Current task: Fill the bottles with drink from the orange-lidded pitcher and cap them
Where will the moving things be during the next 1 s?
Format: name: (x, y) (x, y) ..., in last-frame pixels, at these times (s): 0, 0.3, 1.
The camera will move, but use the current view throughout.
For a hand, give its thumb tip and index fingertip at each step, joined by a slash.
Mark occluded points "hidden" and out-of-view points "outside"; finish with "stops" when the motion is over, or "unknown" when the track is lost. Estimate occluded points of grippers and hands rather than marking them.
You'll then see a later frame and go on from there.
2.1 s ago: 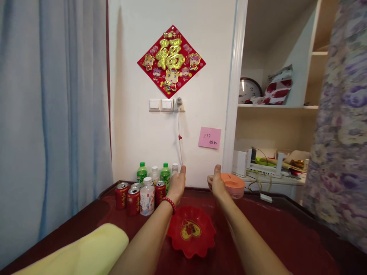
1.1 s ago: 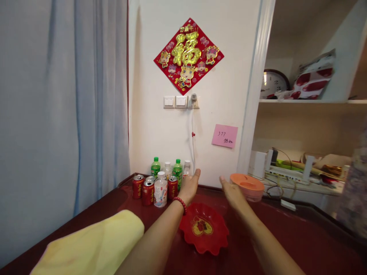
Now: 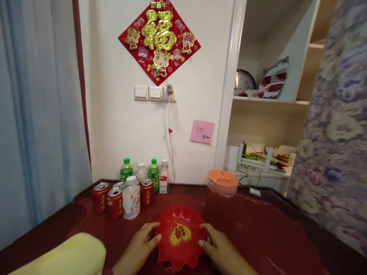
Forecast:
left hand: (162, 234)/(163, 225) (160, 231)/(161, 223) (135, 193)/(130, 191)
right hand: (201, 240)/(198, 229) (233, 198)/(235, 199) (242, 216)/(242, 218)

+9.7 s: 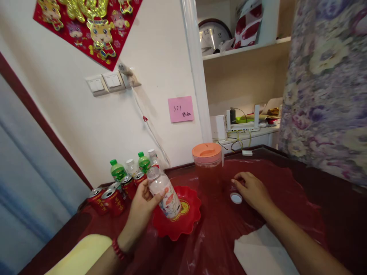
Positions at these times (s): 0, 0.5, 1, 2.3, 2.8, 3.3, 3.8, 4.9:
clear plastic bottle with white printed label: (165, 195) (171, 199) stops
orange-lidded pitcher: (209, 169) (209, 169) (209, 169) (208, 171) (209, 172) (214, 166) (205, 172) (196, 183)
left hand: (164, 189)/(154, 178) (174, 195)/(163, 184) (173, 200)/(162, 187) (167, 206)/(159, 191) (172, 209)/(163, 191) (169, 210)/(163, 191) (168, 209)/(163, 191) (168, 214)/(164, 192)
right hand: (234, 180)/(235, 181) (230, 178)/(238, 187) (235, 159)/(235, 164) (216, 145)/(211, 149) (217, 148)/(216, 151) (225, 139)/(227, 144) (216, 137)/(216, 141) (205, 147)/(206, 152)

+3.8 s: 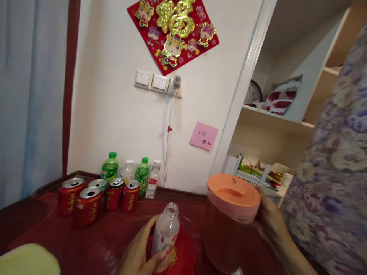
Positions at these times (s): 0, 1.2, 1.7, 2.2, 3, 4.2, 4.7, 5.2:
orange-lidded pitcher: (229, 225) (215, 234) (214, 235) (213, 234) (211, 232) (210, 228) stops
left hand: (156, 248)/(157, 218) (157, 258)/(159, 220) stops
right hand: (251, 187)/(243, 189) (234, 192)/(229, 196) (231, 191)/(230, 199) unknown

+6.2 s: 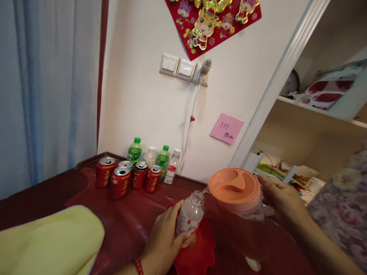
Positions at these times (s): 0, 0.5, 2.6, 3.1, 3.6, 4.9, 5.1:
right hand: (257, 176)/(261, 190) (257, 176)/(261, 191) (258, 174)/(270, 193) (257, 173)/(267, 192) stops

